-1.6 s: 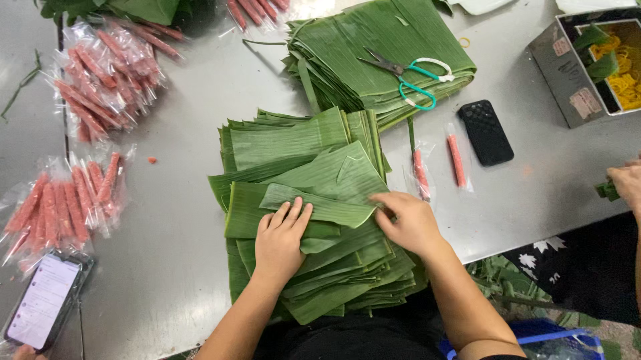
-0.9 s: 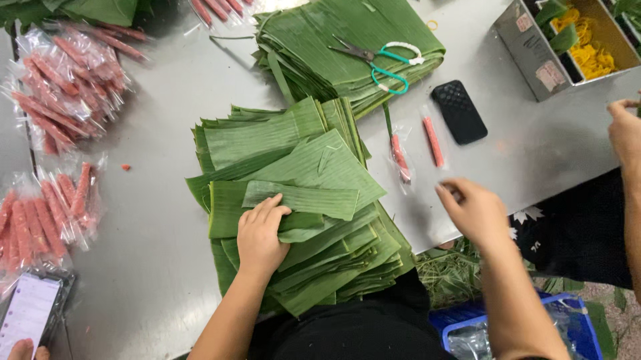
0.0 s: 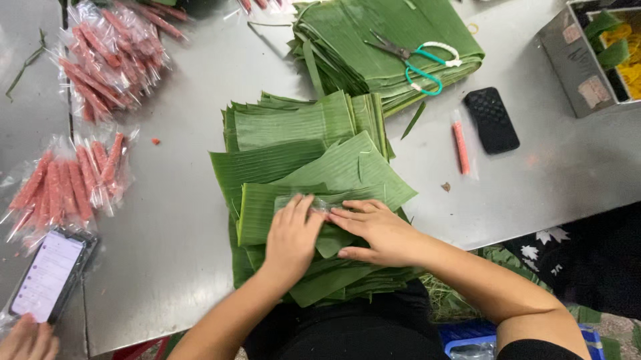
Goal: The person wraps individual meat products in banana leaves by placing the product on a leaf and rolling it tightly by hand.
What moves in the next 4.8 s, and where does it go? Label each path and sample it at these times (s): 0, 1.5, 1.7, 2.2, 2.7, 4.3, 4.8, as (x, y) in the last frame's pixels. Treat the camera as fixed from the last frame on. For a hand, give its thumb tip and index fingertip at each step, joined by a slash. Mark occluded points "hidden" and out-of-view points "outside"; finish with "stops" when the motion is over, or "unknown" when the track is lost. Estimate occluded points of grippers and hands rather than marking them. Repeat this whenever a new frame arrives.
banana leaf wrapper: (356, 178) (329, 178) (320, 173) (322, 169) (323, 157) hidden (556, 97)
left hand: (314, 225)/(316, 212) (294, 209)/(300, 196) (290, 195)/(286, 188) (285, 195)/(293, 180) (282, 161)/(283, 161) (320, 214)/(312, 192) (302, 206)/(302, 197)
right hand: (343, 248)/(333, 214) (361, 187)/(346, 171) (357, 177)/(342, 163) (358, 170)/(345, 152) (355, 149)/(343, 121) unknown

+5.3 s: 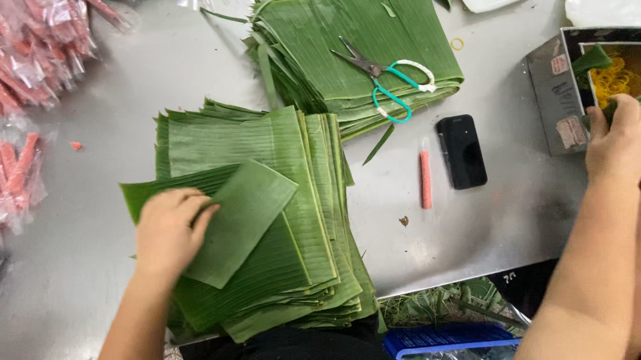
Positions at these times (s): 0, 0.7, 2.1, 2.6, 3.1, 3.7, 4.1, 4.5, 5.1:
plastic-wrapped pink meat stick: (426, 179) (426, 179) (426, 179) (426, 179) (426, 179) (270, 229) hidden hidden hidden
small banana leaf piece: (240, 222) (285, 258) (278, 233) (288, 234) (288, 234) (288, 234) (296, 229) (281, 238) (270, 246)
dark green banana leaf piece: (170, 192) (243, 257) (463, 150) (211, 205) (207, 236) (246, 248) (258, 235) (261, 238) hidden
left hand: (215, 212)/(208, 204) (179, 264)/(184, 251) (295, 223)/(286, 185) (180, 194)/(194, 178) (231, 273)/(230, 231) (245, 256)/(260, 244) (261, 236)/(251, 217) (251, 244)/(248, 238) (246, 245)/(243, 238)
right hand: (605, 114)/(623, 108) (562, 104)/(594, 85) (468, 217)/(460, 215) (351, 255)/(370, 266) (426, 211)/(444, 193) (316, 236)/(304, 227) (290, 245)/(283, 231) (294, 237)/(292, 227) (295, 216)/(296, 198)

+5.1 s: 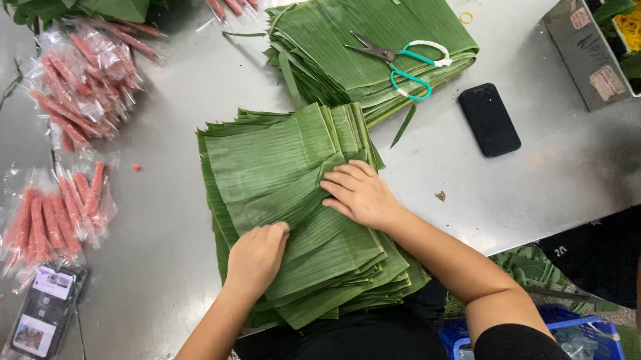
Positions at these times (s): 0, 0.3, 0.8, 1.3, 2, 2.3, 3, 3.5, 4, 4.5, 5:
bunch of plastic-wrapped meat sticks: (57, 215) (57, 215) (57, 215) (57, 215) (57, 215) (57, 215) (57, 215) (66, 207) (116, 165) (262, 115) (404, 150)
small banana leaf piece: (309, 203) (308, 203) (310, 187) (379, 181) (465, 113) hidden hidden hidden hidden hidden hidden
left hand: (285, 235)/(282, 229) (279, 229)/(277, 222) (273, 210)/(266, 183) (315, 213)/(304, 188) (323, 233)/(318, 198) (265, 230)/(263, 213) (81, 201)/(35, 192) (71, 204)/(38, 215) (118, 159)/(131, 154) (303, 152)/(271, 101) (337, 196)/(347, 175)
right hand: (328, 203)/(326, 186) (332, 200)/(327, 186) (346, 182)/(338, 160) (358, 192)/(359, 155) (483, 114)/(484, 108) (632, 39)/outside (384, 77)/(379, 59) (130, 163)/(144, 168) (128, 154)/(135, 151) (318, 139)/(309, 105) (445, 151)/(447, 135)

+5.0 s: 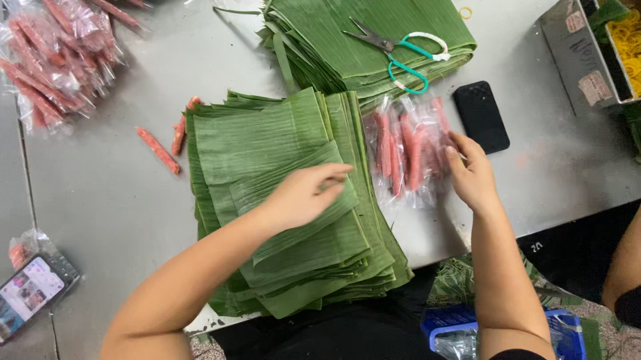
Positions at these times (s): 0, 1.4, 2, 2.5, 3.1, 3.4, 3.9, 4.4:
pale banana leaf piece: (290, 200) (299, 201) (293, 200) (299, 204) (291, 201) (299, 205) (300, 205) (308, 201)
light green banana leaf strip: (260, 135) (260, 135) (260, 135) (260, 135) (260, 135) (264, 143) (315, 106) (295, 141)
left hand: (338, 190)/(349, 169) (327, 242)/(323, 203) (347, 219)/(347, 190) (305, 196)/(286, 162) (307, 241)/(303, 194) (289, 237)/(301, 209) (304, 189)/(289, 169) (330, 228)/(295, 175)
right hand: (449, 151)/(452, 135) (390, 173)/(412, 143) (402, 170)/(422, 144) (416, 166)/(429, 148) (326, 149)/(326, 124) (312, 128)/(323, 98) (396, 87)/(398, 81) (571, 145)/(577, 132)

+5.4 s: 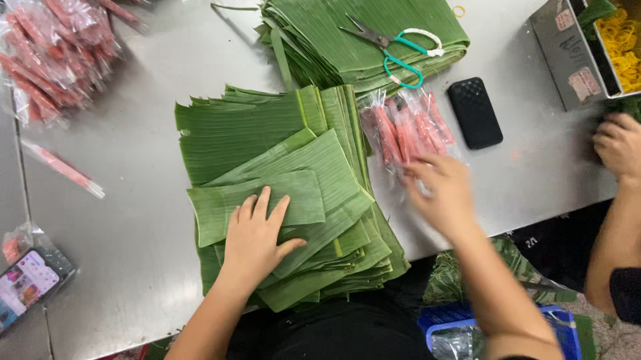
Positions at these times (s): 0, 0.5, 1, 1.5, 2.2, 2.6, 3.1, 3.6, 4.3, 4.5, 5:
pale banana leaf piece: (320, 180) (320, 180) (330, 194) (314, 202) (300, 204) (300, 190) (321, 199) (364, 198) hidden hidden hidden
light green banana leaf strip: (257, 205) (266, 213) (294, 234) hidden hidden hidden hidden hidden hidden hidden hidden
broad banana leaf piece: (270, 160) (270, 160) (270, 160) (270, 160) (270, 160) (270, 160) (270, 160) (270, 160) (271, 208) (279, 209) (281, 205)
dark green banana leaf piece: (240, 130) (240, 130) (240, 130) (240, 130) (240, 130) (240, 130) (240, 130) (240, 130) (240, 130) (240, 130) (249, 140)
left hand: (295, 234)/(282, 197) (282, 236)/(285, 220) (306, 235)/(306, 225) (285, 233)/(283, 226) (274, 221)/(271, 215) (267, 205)/(268, 200) (306, 219)/(296, 182) (342, 231)/(340, 196) (283, 258)/(292, 223) (306, 259)/(287, 188) (312, 244)/(289, 169)
right hand: (404, 184)/(407, 170) (387, 152)/(397, 142) (322, 240)/(321, 223) (332, 217)/(327, 208) (335, 199)/(326, 183) (341, 186)/(331, 159) (343, 211)/(362, 160) (387, 182)/(379, 165) (597, 64)/(616, 51) (425, 102)/(413, 94) (310, 134)/(312, 128)

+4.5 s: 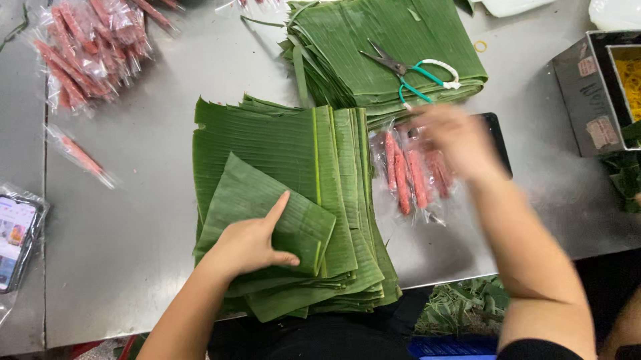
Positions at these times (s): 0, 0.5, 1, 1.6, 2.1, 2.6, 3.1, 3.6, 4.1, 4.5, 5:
broad banana leaf piece: (268, 213) (270, 210) (264, 207) (322, 215) (322, 215) (322, 215) (322, 215) (322, 215) (322, 215) (320, 208) (322, 199)
dark green banana leaf piece: (260, 138) (251, 141) (613, 157) (250, 202) (259, 213) (258, 210) (259, 209) (259, 210) (265, 224) (270, 241) (259, 218)
plastic-wrapped pink meat stick: hidden hidden hidden hidden hidden hidden hidden hidden (437, 155) (289, 238) hidden
left hand: (293, 265)/(284, 192) (302, 251)/(289, 174) (302, 243)/(299, 201) (208, 181)/(217, 166) (277, 265)/(286, 213) (248, 240)/(276, 222) (251, 237)/(275, 223) (253, 241)/(277, 223) (276, 250)/(284, 242) (290, 260)/(297, 246) (295, 237)/(296, 224)
right hand: (430, 124)/(419, 114) (313, 142)/(316, 137) outside (359, 246)/(361, 242) (465, 233)/(458, 223) (474, 185)/(469, 182) (409, 189)/(409, 181) (397, 184)/(408, 180) (441, 171)/(436, 167) (318, 282)/(310, 242) (321, 246)/(316, 226)

